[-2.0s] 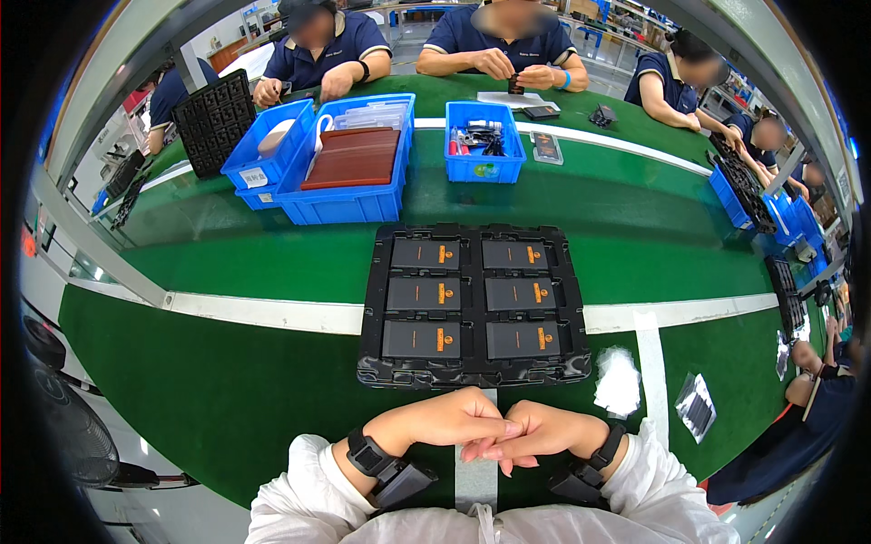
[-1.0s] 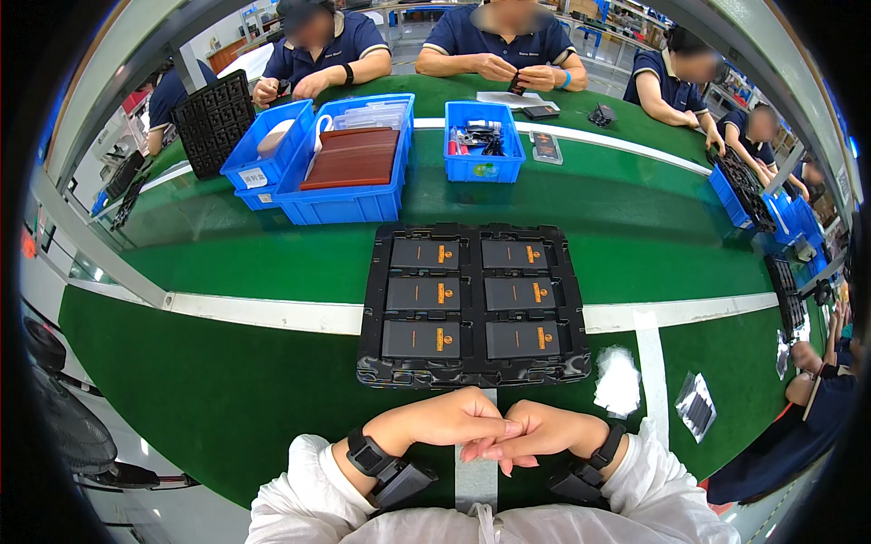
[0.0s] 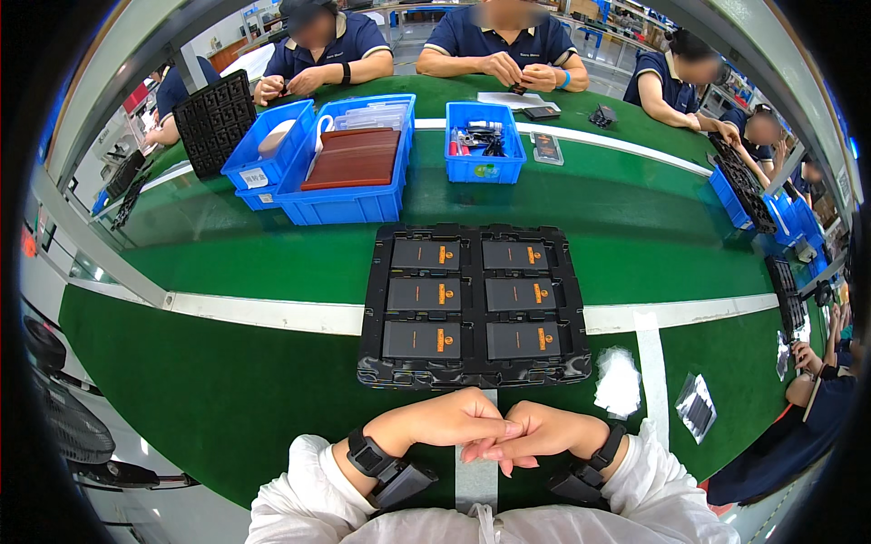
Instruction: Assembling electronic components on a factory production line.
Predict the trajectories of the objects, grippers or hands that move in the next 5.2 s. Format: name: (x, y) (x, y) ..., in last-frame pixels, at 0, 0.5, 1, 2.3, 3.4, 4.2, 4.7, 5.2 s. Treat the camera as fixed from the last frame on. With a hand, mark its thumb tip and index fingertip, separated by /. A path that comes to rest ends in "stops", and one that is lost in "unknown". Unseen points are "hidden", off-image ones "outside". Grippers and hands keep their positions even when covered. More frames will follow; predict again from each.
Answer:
right hand: (488, 450)/(493, 468) (489, 451)/(477, 461) (489, 450)/(487, 466) stops

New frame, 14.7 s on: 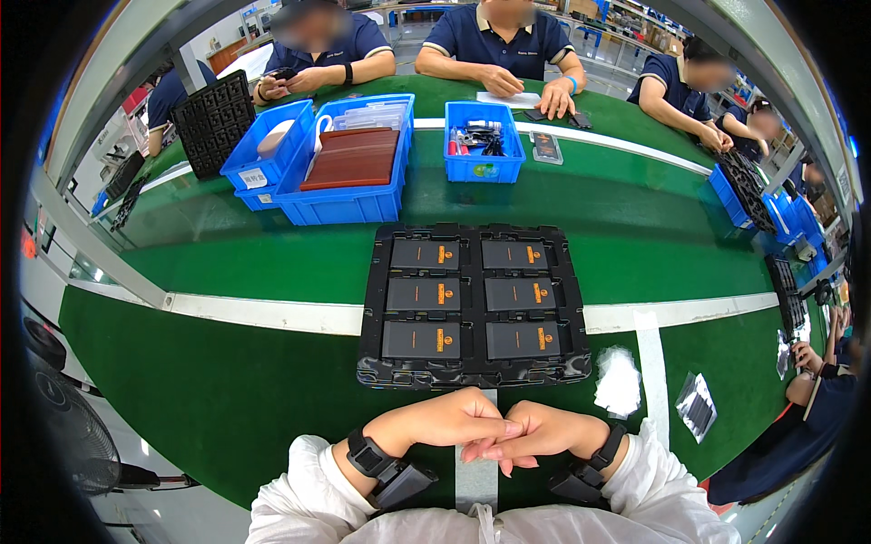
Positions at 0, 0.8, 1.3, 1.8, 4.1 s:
right hand: (488, 450)/(500, 468) (488, 449)/(481, 463) (489, 449)/(485, 465) (488, 449)/(476, 460) (487, 450)/(483, 463)

